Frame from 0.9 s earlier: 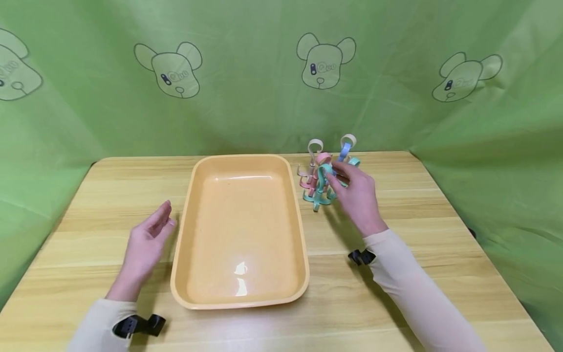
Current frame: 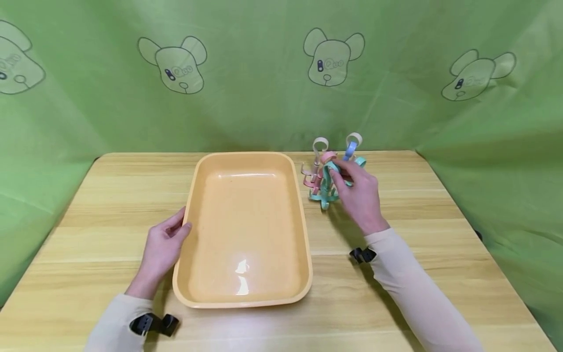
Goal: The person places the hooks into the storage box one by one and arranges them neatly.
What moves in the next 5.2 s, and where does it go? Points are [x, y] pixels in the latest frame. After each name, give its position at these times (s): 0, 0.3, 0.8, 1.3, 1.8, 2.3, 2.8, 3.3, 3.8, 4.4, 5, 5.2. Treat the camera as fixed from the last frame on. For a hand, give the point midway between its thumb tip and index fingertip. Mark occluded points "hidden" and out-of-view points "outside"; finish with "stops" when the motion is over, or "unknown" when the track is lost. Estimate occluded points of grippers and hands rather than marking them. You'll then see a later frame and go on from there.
teal plastic hook: [326, 187] [325, 186] [321, 181] [314, 175] [298, 169] [283, 170] [272, 172] [257, 169] [243, 173] [231, 176] stops
right hand: [344, 166] [343, 165] [339, 161] [329, 150] [314, 143] [297, 145] [283, 149] [267, 146] [251, 150] [243, 155] [239, 162] [240, 161]

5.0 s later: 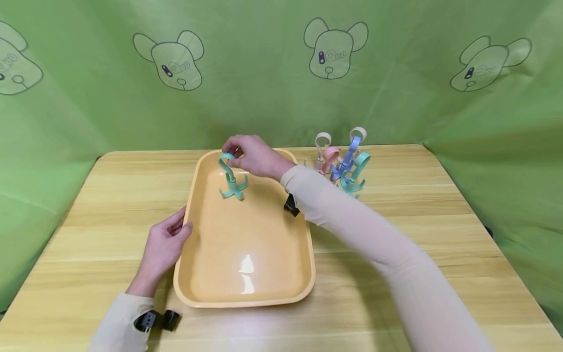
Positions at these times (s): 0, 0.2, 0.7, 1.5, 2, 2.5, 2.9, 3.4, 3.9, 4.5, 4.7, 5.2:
right hand: [240, 159] [241, 159] [252, 149] [281, 148] [301, 142] [325, 138] [340, 139] [363, 141] [375, 148] [375, 154] stops

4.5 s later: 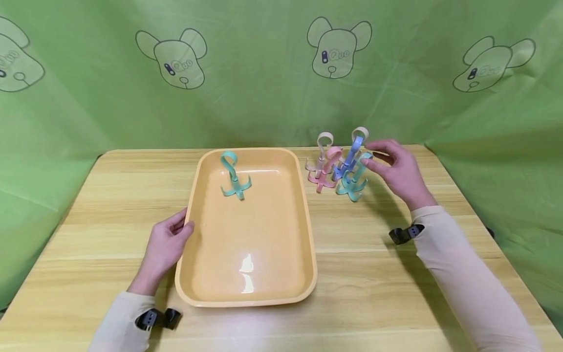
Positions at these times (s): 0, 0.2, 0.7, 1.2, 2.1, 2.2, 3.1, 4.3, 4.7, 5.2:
teal plastic hook: [356, 177] [356, 178] [356, 177] [359, 175] [364, 168] [362, 169] [345, 169] [301, 159] [288, 160] [282, 164]
right hand: [377, 154] [375, 156] [375, 157] [380, 154] [382, 147] [380, 148] [359, 148] [311, 140] [294, 141] [288, 146]

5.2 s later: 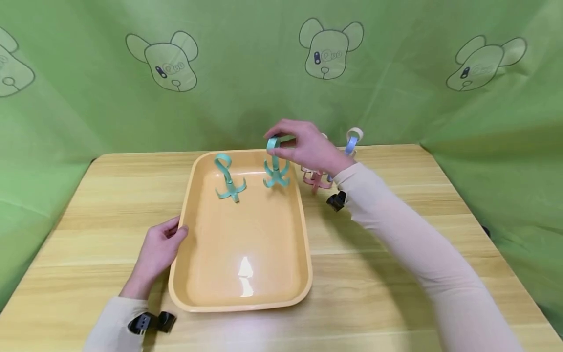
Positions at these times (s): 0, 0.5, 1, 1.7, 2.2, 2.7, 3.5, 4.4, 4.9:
teal plastic hook: [275, 166] [270, 169] [270, 173] stops
right hand: [281, 148] [278, 151] [277, 158] [277, 163] [276, 158] [290, 147] [330, 138] [337, 151] [336, 154]

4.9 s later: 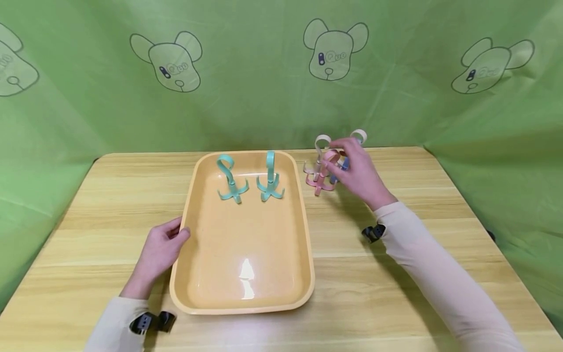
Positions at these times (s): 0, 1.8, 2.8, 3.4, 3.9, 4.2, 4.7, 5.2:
pink plastic hook: [323, 173] [328, 177] [336, 179] [334, 177] [325, 180] [323, 178] [312, 178] [302, 180]
right hand: [340, 156] [343, 157] [349, 159] [346, 158] [339, 158] [333, 156] [318, 158] [304, 163]

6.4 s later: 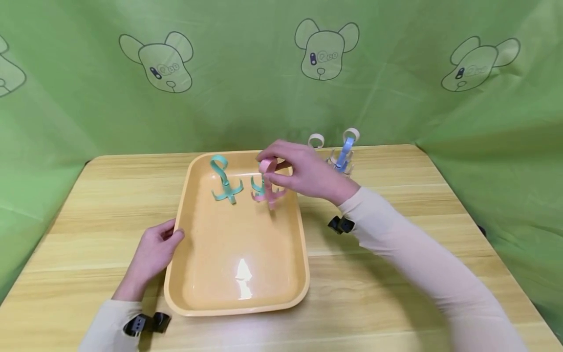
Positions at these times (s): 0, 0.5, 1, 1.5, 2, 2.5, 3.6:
pink plastic hook: [267, 186] [258, 195] [247, 199] [235, 207] [228, 211] stops
right hand: [276, 170] [266, 178] [253, 182] [242, 192] [236, 197] [235, 197] [267, 184]

